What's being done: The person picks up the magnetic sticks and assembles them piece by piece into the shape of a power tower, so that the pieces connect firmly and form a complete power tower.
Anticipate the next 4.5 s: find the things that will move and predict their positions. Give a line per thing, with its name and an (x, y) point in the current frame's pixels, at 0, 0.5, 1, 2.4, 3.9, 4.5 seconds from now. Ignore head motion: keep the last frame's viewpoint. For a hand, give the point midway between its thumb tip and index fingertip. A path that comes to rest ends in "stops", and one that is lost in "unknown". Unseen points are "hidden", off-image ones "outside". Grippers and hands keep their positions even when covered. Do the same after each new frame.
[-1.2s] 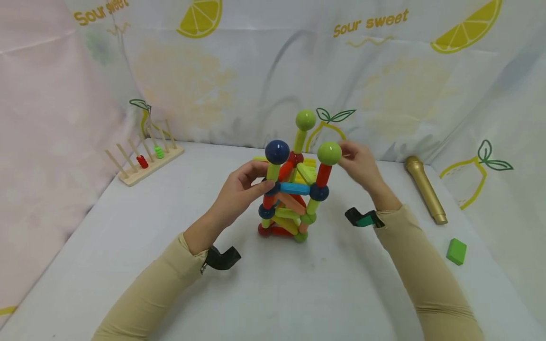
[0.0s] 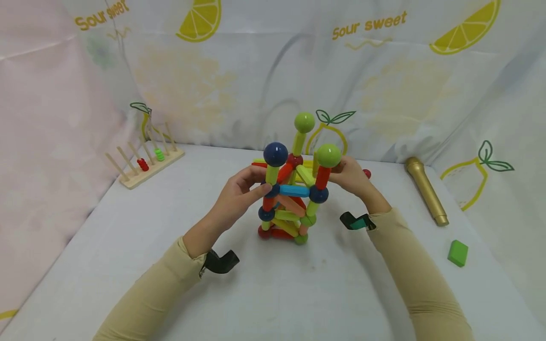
long yellow magnetic stick: (317, 164) (313, 151) (308, 159) stops
right hand: (315, 170) (308, 158) (304, 160) (312, 179) (317, 182) (353, 143)

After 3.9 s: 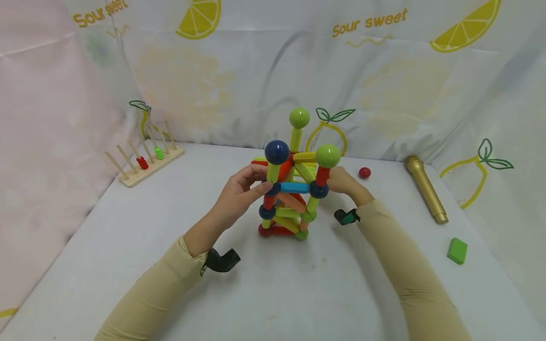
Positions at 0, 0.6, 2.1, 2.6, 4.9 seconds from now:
dark blue magnetic ball: (276, 152) (276, 152) (276, 152) (276, 152) (337, 154)
long yellow magnetic stick: (306, 157) (306, 157) hidden hidden (289, 155)
long yellow magnetic stick: hidden (369, 128) (293, 162) (290, 162) (313, 156)
left hand: (267, 179) (268, 178) (266, 175) (267, 175) (267, 195)
right hand: (317, 181) (354, 141) (292, 171) (293, 172) (299, 168)

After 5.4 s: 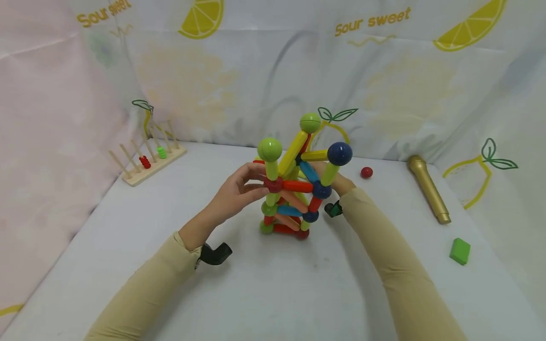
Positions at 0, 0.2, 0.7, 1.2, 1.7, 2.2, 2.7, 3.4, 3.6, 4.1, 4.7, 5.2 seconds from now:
long lime green magnetic stick: hidden hidden (350, 145) (354, 107) (299, 158) (297, 166) (306, 171) stops
short red magnetic stick: hidden hidden hidden hidden hidden hidden hidden (261, 170) (260, 169) (257, 172) (270, 121) (317, 125)
left hand: (265, 181) (264, 169) (267, 165) (267, 166) (267, 165) (269, 164) (260, 160) (258, 166) (255, 170) (251, 172) (266, 123) (315, 130)

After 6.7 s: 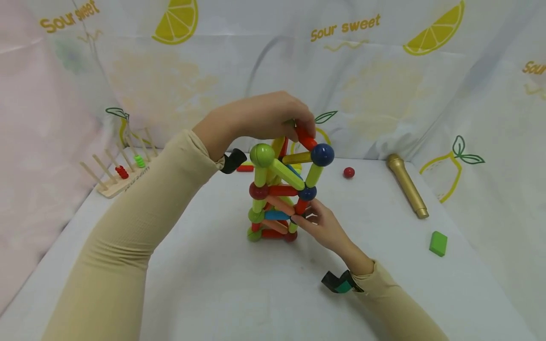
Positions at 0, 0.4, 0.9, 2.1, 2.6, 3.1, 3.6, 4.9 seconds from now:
dark blue magnetic ball: (322, 154) (322, 154) (322, 154) (322, 154) (322, 154) (322, 154) (322, 154) (317, 125)
magnetic stick-and-ball tower: (282, 196) (282, 196) (282, 196) (282, 196) (282, 196) (282, 196) (282, 196) (298, 190)
long yellow magnetic stick: (278, 148) (278, 148) (278, 148) (278, 148) hidden hidden hidden (300, 172)
long yellow magnetic stick: (297, 158) (297, 158) (297, 158) (297, 158) hidden hidden hidden (301, 147)
long lime green magnetic stick: (288, 174) (288, 174) (288, 174) (288, 174) (288, 174) (288, 174) (288, 174) (317, 161)
short red magnetic stick: (245, 169) (245, 169) (245, 169) (245, 116) (297, 149) (295, 154) (292, 155) (326, 142)
left hand: (300, 140) (299, 141) (267, 120) (242, 121) (296, 153) (293, 157) (288, 156) (291, 194)

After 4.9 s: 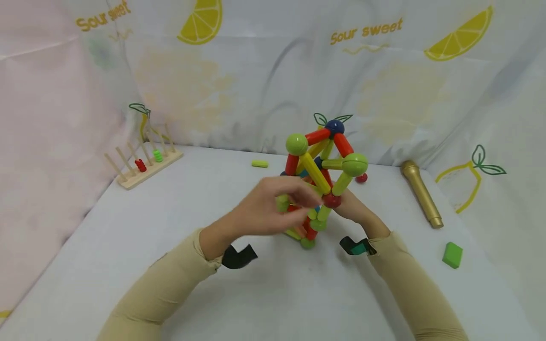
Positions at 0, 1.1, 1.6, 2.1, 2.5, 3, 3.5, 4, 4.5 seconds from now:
dark blue magnetic ball: (334, 128) (318, 127) (318, 127) (318, 127) (318, 127) (316, 126) (300, 128) stops
magnetic stick-and-ball tower: (311, 191) (304, 191) (304, 191) (304, 191) (304, 191) (303, 191) (289, 195) stops
long yellow magnetic stick: (315, 173) (315, 177) (315, 177) (315, 177) (315, 177) (311, 175) (294, 180) stops
long yellow magnetic stick: (317, 149) (313, 149) hidden hidden hidden (310, 143) (294, 147) stops
long lime green magnetic stick: (332, 164) (326, 161) (326, 161) hidden hidden hidden (308, 172) hidden hidden
short red magnetic stick: (317, 136) (308, 137) (308, 137) (308, 137) (308, 137) (303, 137) (285, 141) stops
short red magnetic stick: (344, 146) (334, 142) (334, 142) (334, 142) (334, 142) (331, 143) (313, 146) stops
short lime green magnetic stick: (260, 163) (259, 152) (324, 150) (327, 158) (320, 158) (318, 157) (300, 160) stops
left hand: (306, 195) (252, 152) (310, 149) (314, 157) (307, 157) (282, 178) (262, 193) (261, 195) (259, 197)
right hand: (313, 196) (303, 213) (299, 210) (299, 212) (299, 212) (298, 212) (284, 220) unknown

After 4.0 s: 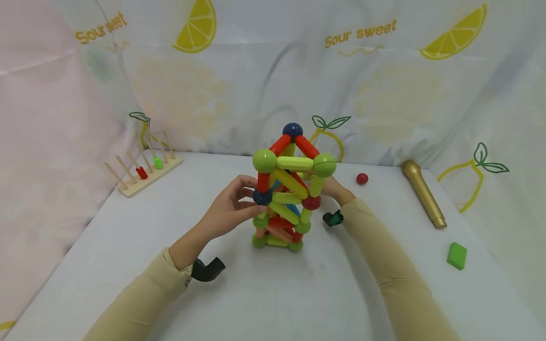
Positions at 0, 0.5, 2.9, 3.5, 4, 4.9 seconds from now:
long yellow magnetic stick: hidden hidden hidden (348, 112) (315, 122) (316, 129)

